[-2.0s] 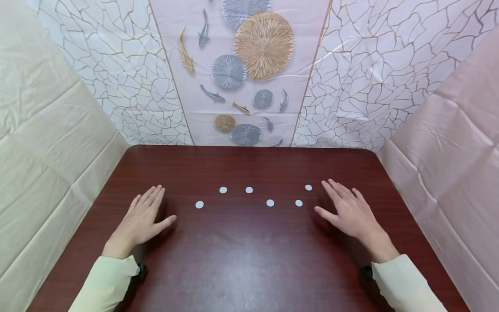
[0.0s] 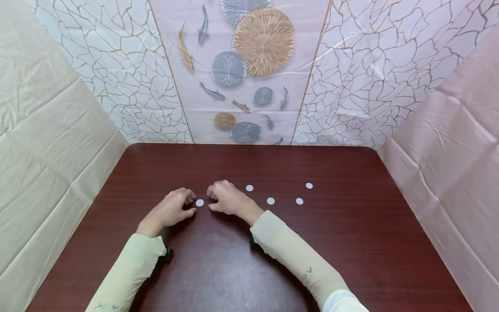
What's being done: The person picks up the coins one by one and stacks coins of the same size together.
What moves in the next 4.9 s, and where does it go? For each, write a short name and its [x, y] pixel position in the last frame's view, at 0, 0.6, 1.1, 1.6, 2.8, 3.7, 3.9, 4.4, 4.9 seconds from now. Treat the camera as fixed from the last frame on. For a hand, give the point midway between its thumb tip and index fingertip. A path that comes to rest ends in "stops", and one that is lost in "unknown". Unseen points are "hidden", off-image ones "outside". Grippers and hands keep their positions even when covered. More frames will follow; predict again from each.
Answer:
round silver coin: [200, 203] [200, 203] [200, 203] [200, 204] [215, 220] stops
left hand: [201, 204] [201, 203] [203, 204] [204, 204] [218, 220] stops
right hand: [215, 200] [209, 203] [209, 205] [208, 204] [224, 221] [229, 186] stops

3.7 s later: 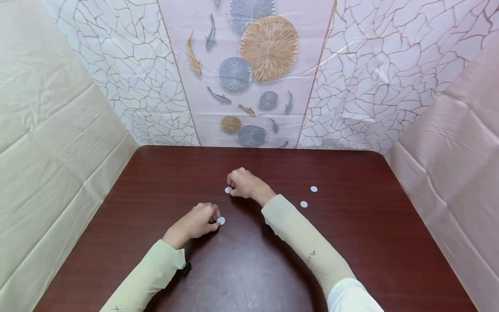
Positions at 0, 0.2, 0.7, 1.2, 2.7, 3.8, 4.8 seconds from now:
round silver coin: [228, 190] [228, 190] [228, 189] hidden [232, 197] [223, 218] [221, 220]
right hand: [234, 188] [234, 187] [233, 190] [232, 191] [239, 197] [230, 220] [229, 222]

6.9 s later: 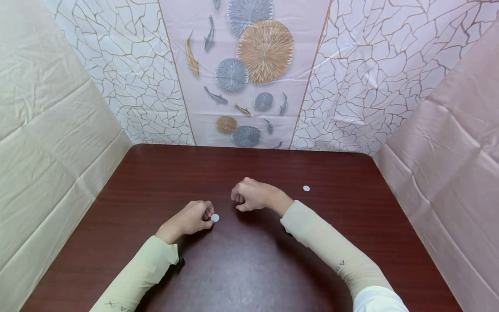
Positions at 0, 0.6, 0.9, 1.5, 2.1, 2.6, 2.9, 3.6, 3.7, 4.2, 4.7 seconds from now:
round silver coin: [269, 202] [269, 202] [269, 202] [268, 202] [268, 201] [269, 203] [272, 206] [282, 214] [283, 216] stops
right hand: [241, 203] [268, 197] [272, 198] [273, 202] [276, 202] [276, 204] [279, 207] [288, 216] [290, 217] [291, 219] [291, 221]

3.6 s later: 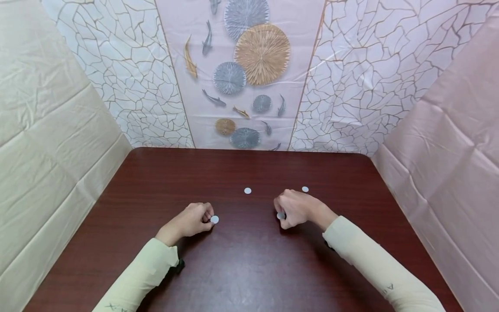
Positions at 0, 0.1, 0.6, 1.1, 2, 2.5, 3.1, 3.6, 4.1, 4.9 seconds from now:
left hand: [218, 220] [218, 220] [218, 220] [218, 211] [245, 190] [252, 192] [254, 192] [255, 192] [257, 192] [260, 196]

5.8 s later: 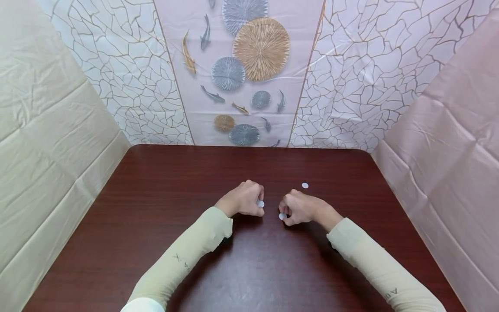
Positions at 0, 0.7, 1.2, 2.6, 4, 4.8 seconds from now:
round silver coin: [260, 204] [274, 213] [278, 215] [281, 214] stops
left hand: [265, 205] [278, 215] [281, 219] [283, 215] stops
right hand: [288, 217] [289, 218] [290, 218] [290, 217] [290, 217] [297, 207]

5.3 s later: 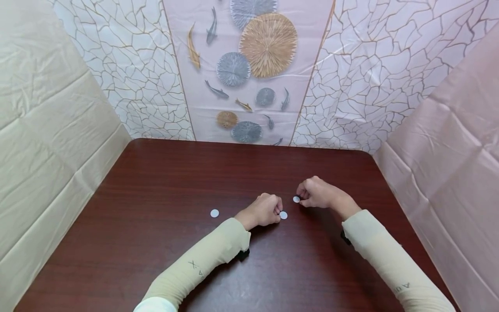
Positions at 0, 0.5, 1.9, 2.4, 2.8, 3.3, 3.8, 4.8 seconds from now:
round silver coin: [296, 199] [296, 199] [295, 199] [299, 201] [309, 209] [321, 217] stops
left hand: [283, 213] [284, 213] [283, 213] [283, 214] [284, 213] [284, 213] [284, 214] [301, 190]
right hand: [304, 198] [301, 199] [303, 201] [307, 203] [316, 210] [330, 215] stops

